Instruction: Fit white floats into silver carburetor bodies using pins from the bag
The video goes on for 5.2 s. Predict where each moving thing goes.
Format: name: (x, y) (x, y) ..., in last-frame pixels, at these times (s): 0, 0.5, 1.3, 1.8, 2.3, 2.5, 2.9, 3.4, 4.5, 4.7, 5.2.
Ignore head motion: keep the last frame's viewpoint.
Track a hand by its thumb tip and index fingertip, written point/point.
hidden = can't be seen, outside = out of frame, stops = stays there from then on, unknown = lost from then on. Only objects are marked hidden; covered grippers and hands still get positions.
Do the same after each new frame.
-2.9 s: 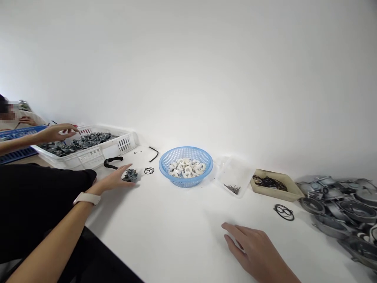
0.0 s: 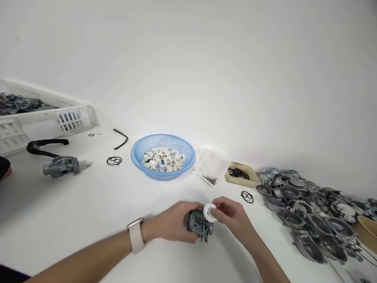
white plastic float: (210, 212) (204, 214) (202, 218) (201, 219) (200, 219) (200, 220) (199, 219) (200, 221) (202, 222) (201, 220) (201, 217)
thin metal pin: hidden hidden hidden hidden hidden (210, 177) (211, 208) (206, 212) (208, 212) (209, 211) (207, 208)
left hand: (195, 240)/(209, 217) (204, 219)/(206, 211) (196, 232)/(203, 214) (200, 238)/(203, 215) (200, 237)/(203, 215) (200, 237)/(203, 216) (200, 235)/(204, 215) (199, 231)/(204, 217) (200, 233)/(212, 213) (201, 231)/(211, 213) (205, 229)/(210, 209)
right hand: (210, 208)/(210, 209) (214, 214)/(207, 212) (220, 179)/(218, 176) (206, 177)/(208, 173) (207, 179)/(208, 175) (206, 175)/(206, 173) (210, 205)/(213, 207) (207, 214)/(210, 217) (209, 215)/(209, 218) (209, 212)/(208, 215) (208, 206)/(205, 212)

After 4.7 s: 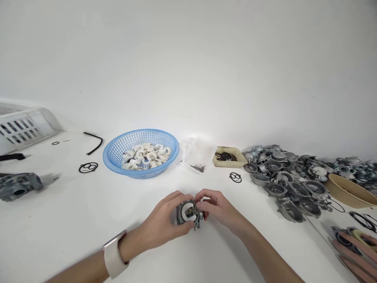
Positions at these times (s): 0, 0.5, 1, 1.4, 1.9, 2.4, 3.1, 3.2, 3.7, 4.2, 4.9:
left hand: (189, 222)/(198, 202) (192, 219)/(197, 199) (190, 217)/(187, 205) (189, 216)/(189, 205) (190, 216)/(186, 207) (191, 222)/(187, 204) (193, 224)/(188, 205) (192, 224)/(188, 206) (193, 222)/(189, 205) (189, 216)/(191, 204) (189, 215)/(191, 202)
right hand: (195, 203)/(195, 205) (193, 197)/(193, 203) (194, 198)/(193, 201) (197, 199)/(193, 200) (197, 216)/(192, 202) (196, 217)/(194, 204) (197, 215)/(194, 206) stops

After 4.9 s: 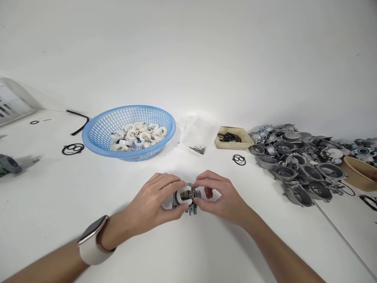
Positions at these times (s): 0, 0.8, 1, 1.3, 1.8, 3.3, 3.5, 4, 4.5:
silver carburetor body: (186, 197) (186, 198) (186, 197) (185, 198) (185, 207) (191, 230) (193, 234) (190, 216) (190, 221)
white plastic float: (184, 195) (184, 196) (184, 196) (183, 196) (184, 196) (187, 231) (188, 235) (189, 217) (189, 223)
thin metal pin: (193, 190) (193, 191) (193, 190) (192, 191) (194, 189) (200, 213) (202, 206) (202, 194) (198, 193)
left hand: (185, 201)/(187, 188) (186, 208)/(188, 184) (187, 208)/(189, 186) (186, 213)/(190, 188) (191, 207)/(190, 203) (190, 248)/(194, 206) (193, 252)/(196, 208) (197, 232)/(194, 199) (198, 239)/(191, 205)
right hand: (196, 199)/(191, 191) (196, 199)/(191, 191) (195, 198)/(190, 189) (195, 199)/(190, 190) (197, 187)/(190, 190) (202, 206)/(202, 216) (205, 197)/(205, 204) (207, 185)/(204, 192) (201, 185)/(200, 191)

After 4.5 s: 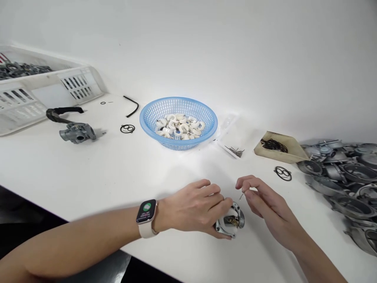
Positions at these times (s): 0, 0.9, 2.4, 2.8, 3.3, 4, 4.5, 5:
silver carburetor body: (230, 221) (222, 203) stops
white plastic float: (228, 222) (220, 202) stops
thin metal pin: (242, 196) hidden hidden hidden hidden hidden (280, 196) (280, 196)
left hand: (239, 241)/(231, 205) (220, 214)/(224, 191) (220, 211)/(225, 191) (219, 211)/(224, 192) (222, 217)/(224, 193) stops
right hand: (248, 188)/(243, 194) (286, 166)/(285, 167) unknown

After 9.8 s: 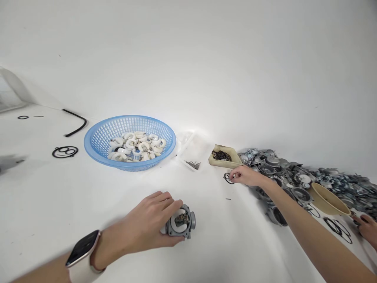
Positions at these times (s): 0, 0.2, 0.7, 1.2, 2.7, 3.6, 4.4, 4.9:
thin metal pin: (228, 199) (228, 199) (228, 199) (228, 199) (192, 207) (189, 206) (187, 207) (187, 210)
left hand: (180, 234)/(181, 209) (179, 234)/(182, 209) (179, 234)/(182, 209) (179, 234)/(182, 209) (178, 233)/(183, 211) (188, 230)/(185, 212) stops
right hand: (228, 180)/(230, 179) (227, 181)/(230, 181) (232, 181)/(230, 182) (235, 174)/(235, 177) (192, 208)/(193, 203) (189, 207)/(188, 207) (189, 224)/(187, 209) (190, 224)/(187, 212)

